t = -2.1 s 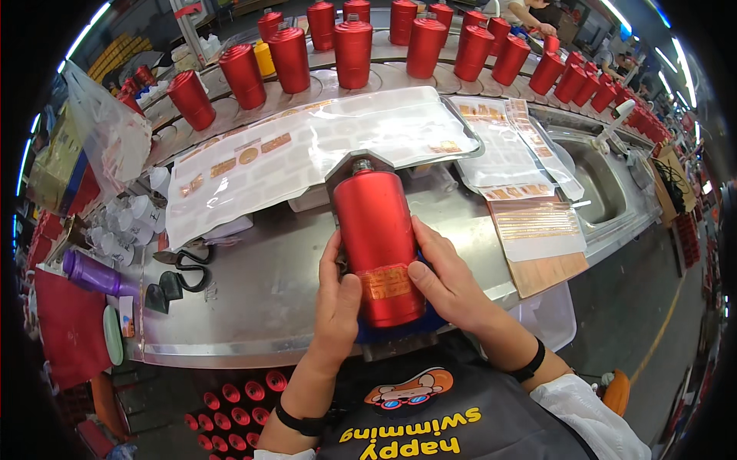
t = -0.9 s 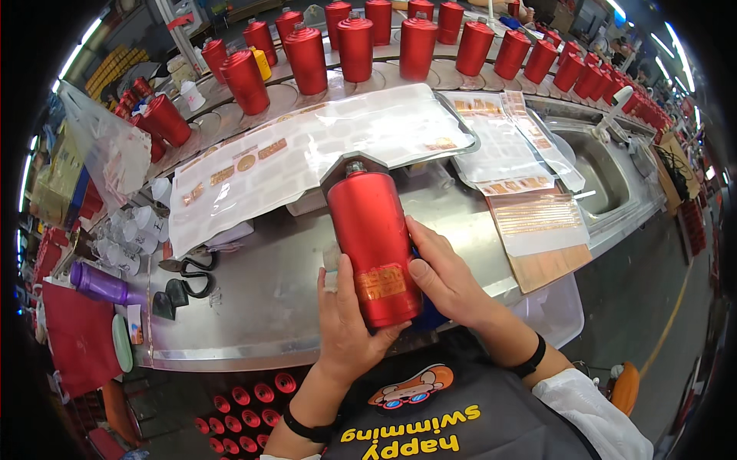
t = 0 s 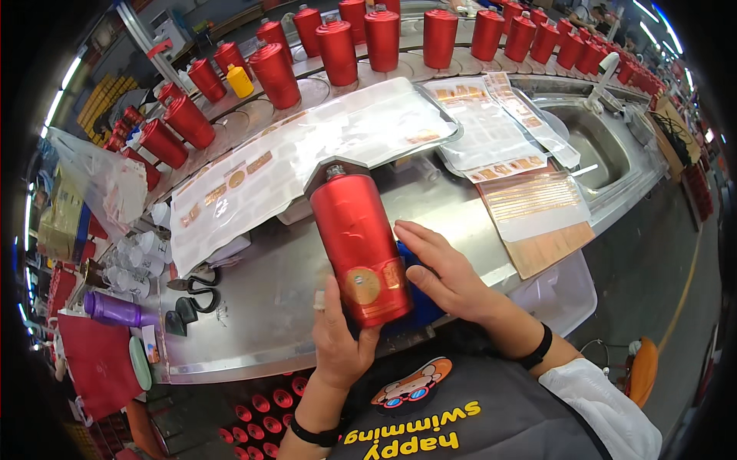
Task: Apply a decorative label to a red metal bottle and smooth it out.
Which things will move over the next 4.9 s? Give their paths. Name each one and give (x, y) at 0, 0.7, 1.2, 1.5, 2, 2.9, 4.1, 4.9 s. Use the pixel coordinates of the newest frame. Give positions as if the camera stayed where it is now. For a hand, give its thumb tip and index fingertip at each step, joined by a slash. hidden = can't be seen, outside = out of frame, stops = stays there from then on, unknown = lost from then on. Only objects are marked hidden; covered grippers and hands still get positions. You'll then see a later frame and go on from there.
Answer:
green plastic scraper: hidden (439, 254) (420, 227) (417, 232) (412, 233) hidden hidden hidden
left hand: (384, 317)/(333, 276) (380, 324)/(322, 269) (362, 316)/(324, 267) (366, 290)/(358, 265) (383, 279)/(390, 269) (341, 284)/(327, 254) (365, 274)/(321, 234) (352, 275)/(319, 236)
right hand: (407, 273)/(400, 227) (435, 245)/(433, 226) (411, 232)/(399, 216) (412, 243)/(399, 226) (430, 259)/(398, 246) (408, 270)/(413, 264) (415, 265)/(419, 263) (409, 267)/(412, 265)

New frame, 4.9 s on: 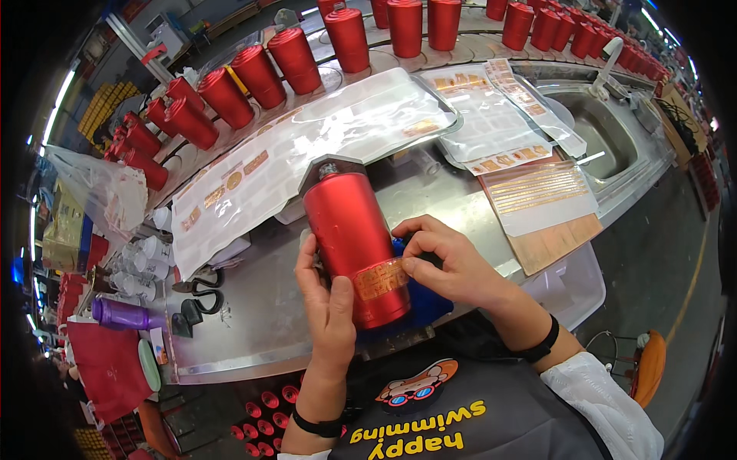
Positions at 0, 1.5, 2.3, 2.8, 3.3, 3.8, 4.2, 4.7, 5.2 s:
gold decorative label: (379, 278) (363, 282) (377, 280) (368, 281) (369, 283) (372, 276) (368, 277) (374, 276) (371, 281)
green plastic scraper: hidden (400, 267) (411, 272) (391, 300) (397, 262) (411, 249) (433, 242) (388, 218) (412, 266)
left hand: (348, 276)/(314, 236) (365, 278)/(313, 235) (389, 316)/(350, 282) (378, 314)/(343, 284) (378, 316)/(328, 285) (384, 318)/(400, 298) (394, 314)/(408, 288) (384, 313)/(326, 278) (381, 315)/(324, 285)
right hand: (407, 265)/(410, 263) (407, 260)/(402, 230) (409, 263)/(408, 240) (412, 300)/(405, 287) (398, 257)/(393, 238) (413, 254)/(410, 234) (430, 255)/(429, 235) (390, 267)/(378, 249) (409, 267)/(405, 247)

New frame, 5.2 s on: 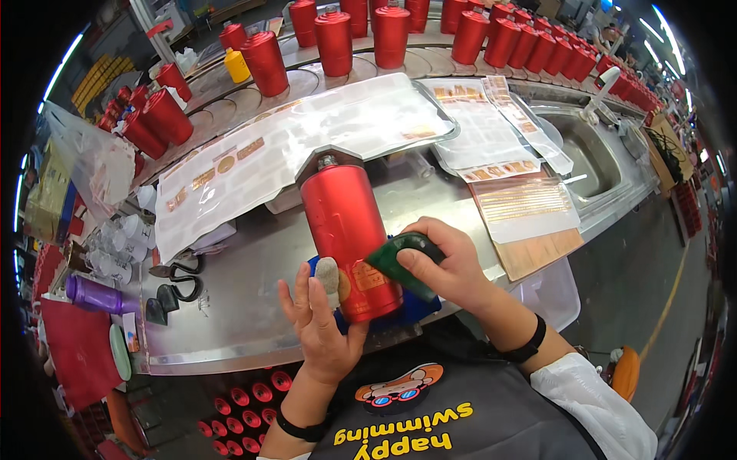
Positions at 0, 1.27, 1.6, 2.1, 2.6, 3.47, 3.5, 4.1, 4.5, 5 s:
green plastic scraper: (404, 262) (380, 313) (382, 273) (391, 324) (408, 284) (419, 277) (420, 274) (383, 253) (388, 266) (382, 325)
left hand: (368, 311)/(315, 275) (364, 313)/(309, 270) (371, 310)/(301, 265) (377, 310)/(318, 259) (375, 313)/(317, 263) (380, 317)/(399, 299) (376, 319)/(386, 298) (375, 309)/(312, 261) (378, 307)/(317, 257) (375, 306)/(317, 255)
right hand: (401, 263)/(399, 243) (403, 325)/(387, 322) (384, 269)/(378, 250) (415, 323)/(392, 315) (411, 296)/(409, 281) (417, 276)/(417, 264) (416, 276)/(417, 263) (387, 257)/(388, 236) (392, 258)/(389, 239) (405, 318)/(389, 306)

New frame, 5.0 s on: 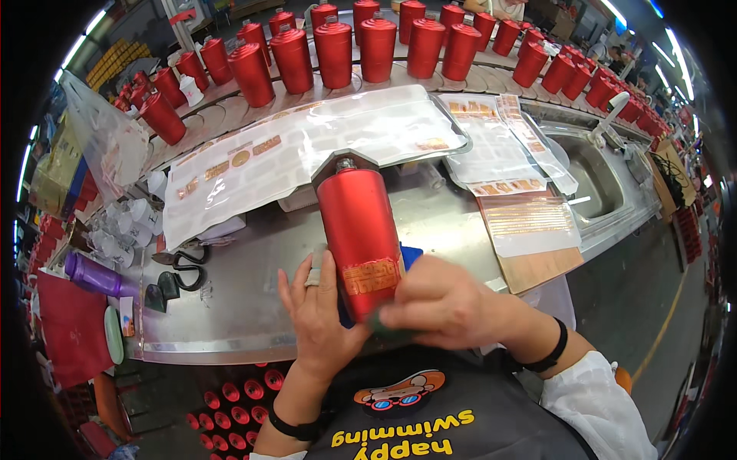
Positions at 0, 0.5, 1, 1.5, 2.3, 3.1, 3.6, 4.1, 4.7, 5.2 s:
gold decorative label: (371, 276) (377, 272) (374, 271) (377, 274) (367, 276) (358, 276) (345, 270) (347, 272) (378, 271) (372, 273)
green plastic scraper: (389, 325) (381, 342) (381, 279) (418, 268) (420, 277) (419, 315) hidden hidden hidden hidden
thin gold decal strip: hidden hidden hidden hidden hidden hidden hidden (519, 226) (515, 263) (404, 319)
left hand: (380, 309)/(328, 253) (377, 309)/(333, 253) (390, 308)/(337, 250) (395, 308)/(358, 267) (379, 316)/(328, 271) (365, 314)/(314, 266) (348, 311)/(305, 264) (346, 310)/(309, 265) (376, 309)/(329, 263) (380, 325)/(367, 323)
right hand: (411, 321)/(398, 307) (404, 334)/(380, 320) (404, 313)/(390, 302) (416, 264)/(418, 252) (419, 272)/(422, 259) (431, 323)/(430, 305) (540, 248)/(533, 233) (524, 237)/(522, 221) (510, 266)/(514, 260) (425, 322)/(429, 313)

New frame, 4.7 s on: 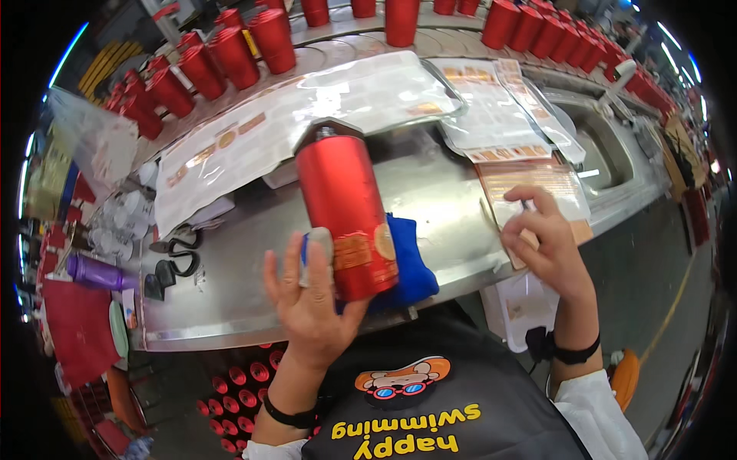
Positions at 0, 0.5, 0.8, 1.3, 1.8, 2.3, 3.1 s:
thin gold decal strip: (515, 236) (389, 298) (388, 282) (391, 282) (394, 281) (396, 281) (402, 281)
left hand: (364, 288)/(308, 240) (364, 305)/(352, 303) (345, 288)/(336, 291) (351, 285)/(323, 262) (349, 285)/(322, 258) (334, 294)/(312, 272) (362, 316)/(372, 315)
right hand: (509, 239)/(514, 233) (412, 302)/(416, 292) (408, 284)/(414, 277) (419, 279)/(425, 273) (424, 278)/(433, 272) (426, 279)/(433, 276) (438, 282)/(445, 277)

